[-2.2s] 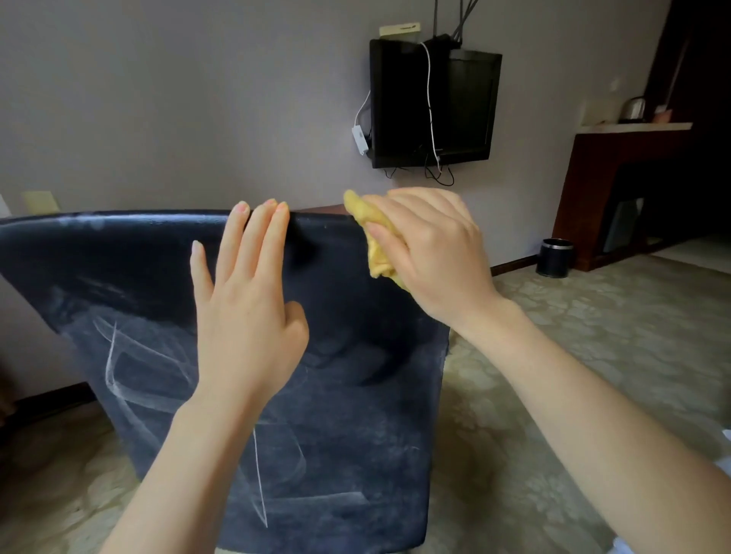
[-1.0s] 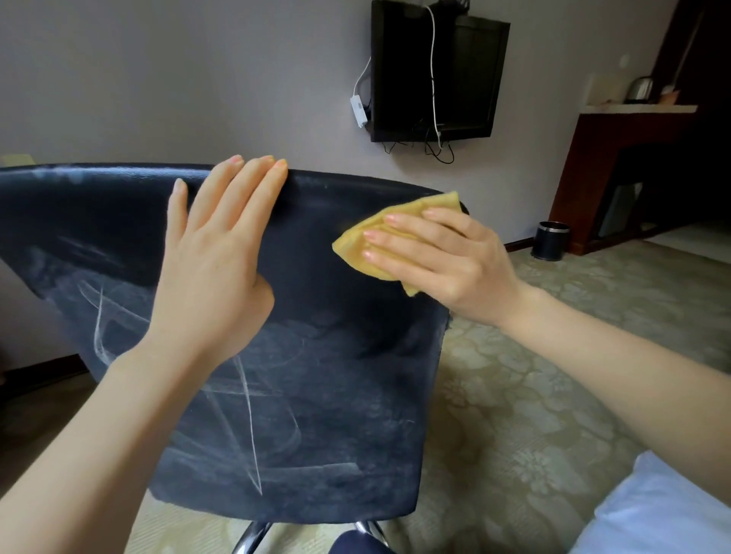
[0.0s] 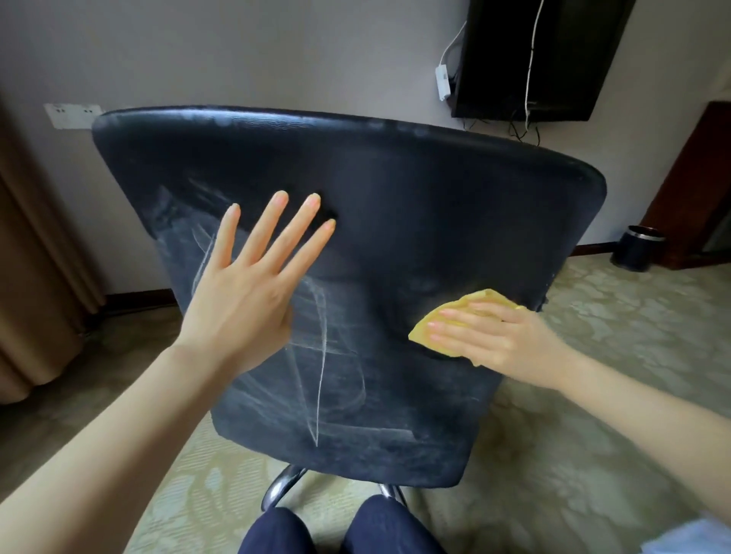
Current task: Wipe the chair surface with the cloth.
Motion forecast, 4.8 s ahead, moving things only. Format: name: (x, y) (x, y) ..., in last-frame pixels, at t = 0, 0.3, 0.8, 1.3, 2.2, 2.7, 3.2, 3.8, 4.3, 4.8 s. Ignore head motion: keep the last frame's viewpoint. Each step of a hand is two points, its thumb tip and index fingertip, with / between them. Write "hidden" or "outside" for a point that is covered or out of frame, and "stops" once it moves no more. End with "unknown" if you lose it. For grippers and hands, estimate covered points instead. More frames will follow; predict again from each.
yellow cloth: (463, 320) (457, 222) (404, 263) (420, 320) (315, 388) (366, 379) (393, 379) (375, 257) (423, 318) (367, 238)
left hand: (268, 298)/(323, 218) (282, 288)/(331, 207) (294, 270)/(327, 185) (328, 331)/(321, 266) (307, 317)/(328, 346) (327, 359)/(334, 359) (359, 378)/(370, 361) (334, 363)/(353, 356) (314, 301)/(303, 211) (269, 288)/(294, 192)
right hand: (463, 326)/(435, 319) (461, 225)/(427, 214) (406, 268)/(374, 262) (427, 329)/(395, 329) (339, 383)/(328, 361) (380, 340)/(370, 346) (421, 333)/(379, 340) (368, 259)/(342, 254) (414, 325)/(394, 327) (338, 271)/(328, 241)

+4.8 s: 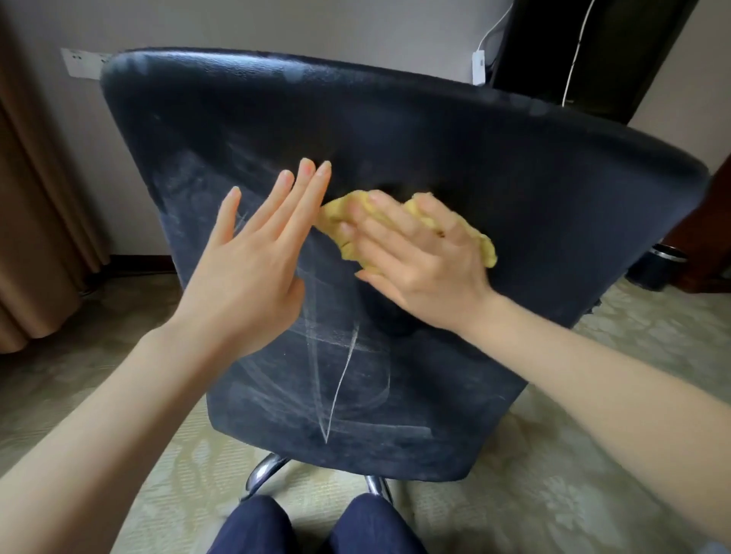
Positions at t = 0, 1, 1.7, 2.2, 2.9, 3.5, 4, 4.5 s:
yellow cloth: (394, 226) (457, 176) (361, 309) (377, 200) (295, 258) (382, 206) (294, 155) (316, 270)
left hand: (279, 270)/(320, 162) (297, 274)/(319, 179) (242, 192)/(221, 44) (221, 179)/(236, 40) (198, 169)/(250, 38) (146, 168)/(186, 40) (154, 149)/(255, 42) (165, 206)/(202, 68)
right hand: (357, 260)/(350, 225) (466, 181)/(436, 166) (383, 323)/(319, 304) (393, 201)/(355, 186) (285, 271)/(254, 260) (392, 210)/(355, 208) (285, 182)/(241, 144) (326, 274)/(290, 275)

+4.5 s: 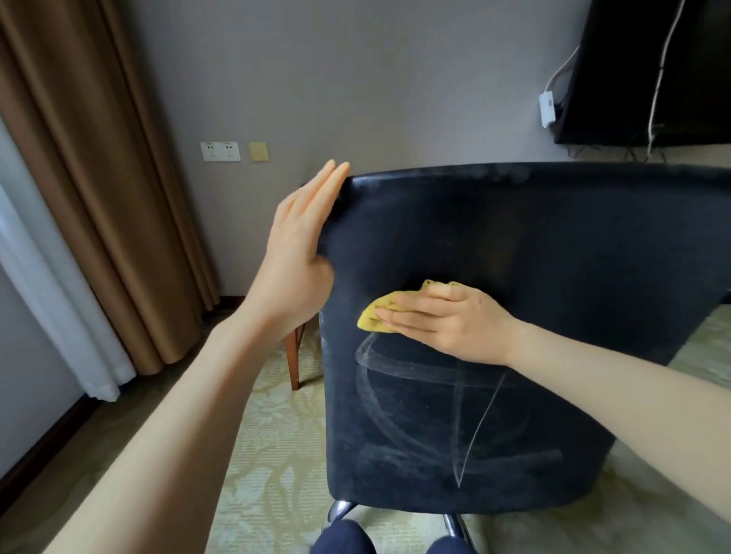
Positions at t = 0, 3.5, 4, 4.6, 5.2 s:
yellow cloth: (405, 307) (351, 250) (358, 326) (418, 310) (339, 321)
right hand: (413, 310)/(384, 311) (334, 277)/(325, 260) (336, 359)/(342, 353) (431, 312)/(395, 308) (344, 341)/(308, 331)

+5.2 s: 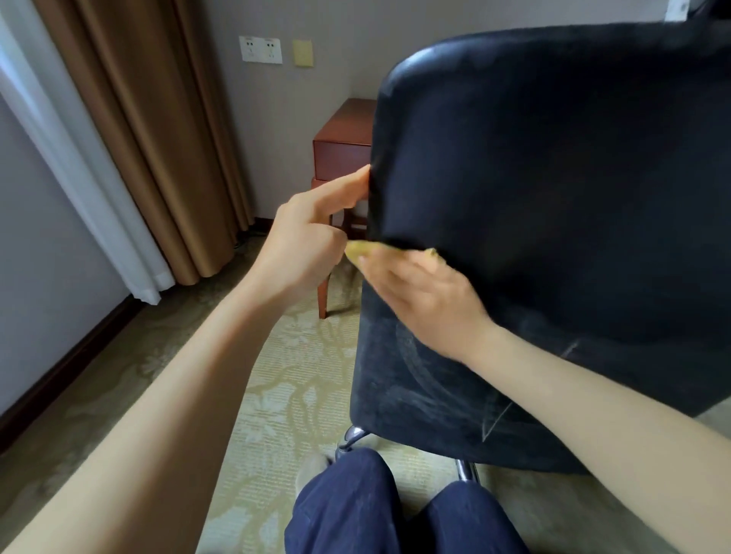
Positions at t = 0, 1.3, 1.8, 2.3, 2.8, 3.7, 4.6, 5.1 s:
yellow cloth: (391, 256) (446, 256) (510, 342) (589, 207) (457, 308) (544, 248) (601, 335) (589, 268)
left hand: (325, 257)/(378, 168) (348, 264)/(380, 160) (407, 340)/(409, 235) (404, 331)/(415, 230) (358, 284)/(369, 196) (424, 306)/(413, 219) (399, 283)/(387, 204) (437, 316)/(421, 237)
right hand: (394, 280)/(354, 264) (453, 264)/(423, 256) (528, 349)/(493, 342) (592, 215)/(555, 200) (465, 320)/(435, 311) (539, 260)/(507, 248) (602, 351)/(567, 336) (575, 285)/(544, 264)

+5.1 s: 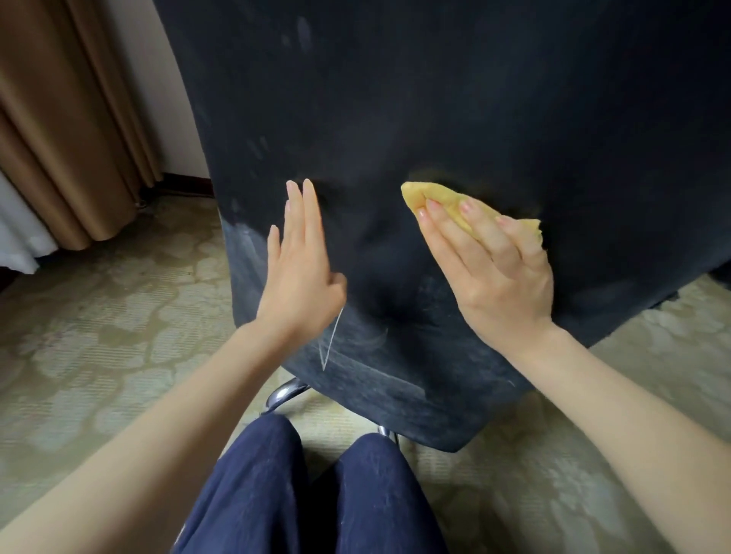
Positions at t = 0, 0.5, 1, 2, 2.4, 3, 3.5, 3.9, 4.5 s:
yellow cloth: (466, 215) (424, 327) (580, 258) (411, 360) (463, 396) (424, 407) (466, 441) (439, 429) (589, 433)
left hand: (326, 272)/(303, 181) (329, 282)/(315, 194) (299, 258)/(290, 174) (325, 287)/(312, 199) (426, 362)/(429, 343) (422, 352)/(436, 372) (435, 445)/(438, 420) (416, 412)/(432, 404) (484, 409)/(466, 351)
right hand: (455, 234)/(423, 211) (426, 343)/(401, 328) (571, 267)/(537, 250) (409, 386)/(388, 365) (475, 391)/(468, 354) (454, 425)/(460, 377) (474, 420)/(468, 414) (495, 421)/(463, 387) (675, 440)/(611, 385)

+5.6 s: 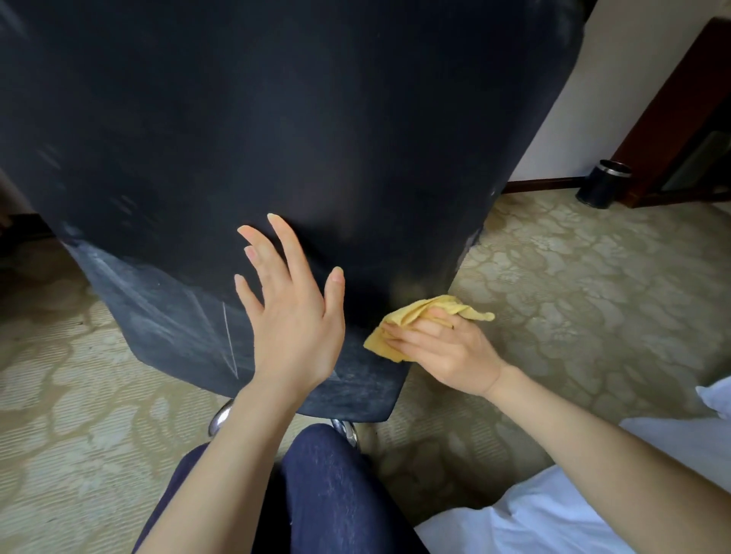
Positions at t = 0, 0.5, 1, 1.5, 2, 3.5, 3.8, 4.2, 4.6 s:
yellow cloth: (420, 323) (468, 233) (460, 290) (413, 215) (379, 295) (319, 273) (349, 282) (177, 115) (139, 210)
left hand: (331, 266)/(270, 213) (322, 274)/(268, 216) (343, 290)/(286, 215) (305, 314)/(274, 242) (307, 351)/(300, 323) (158, 322)/(174, 296) (132, 300)/(119, 274) (48, 215)/(1, 179) (93, 278)/outside
right hand: (410, 327)/(393, 323) (438, 240)/(423, 224) (450, 291)/(425, 288) (385, 207)/(357, 191) (355, 304)/(325, 298) (292, 280)/(281, 278) (318, 286)/(314, 296) (130, 94)/(114, 106) (101, 202)/(108, 215)

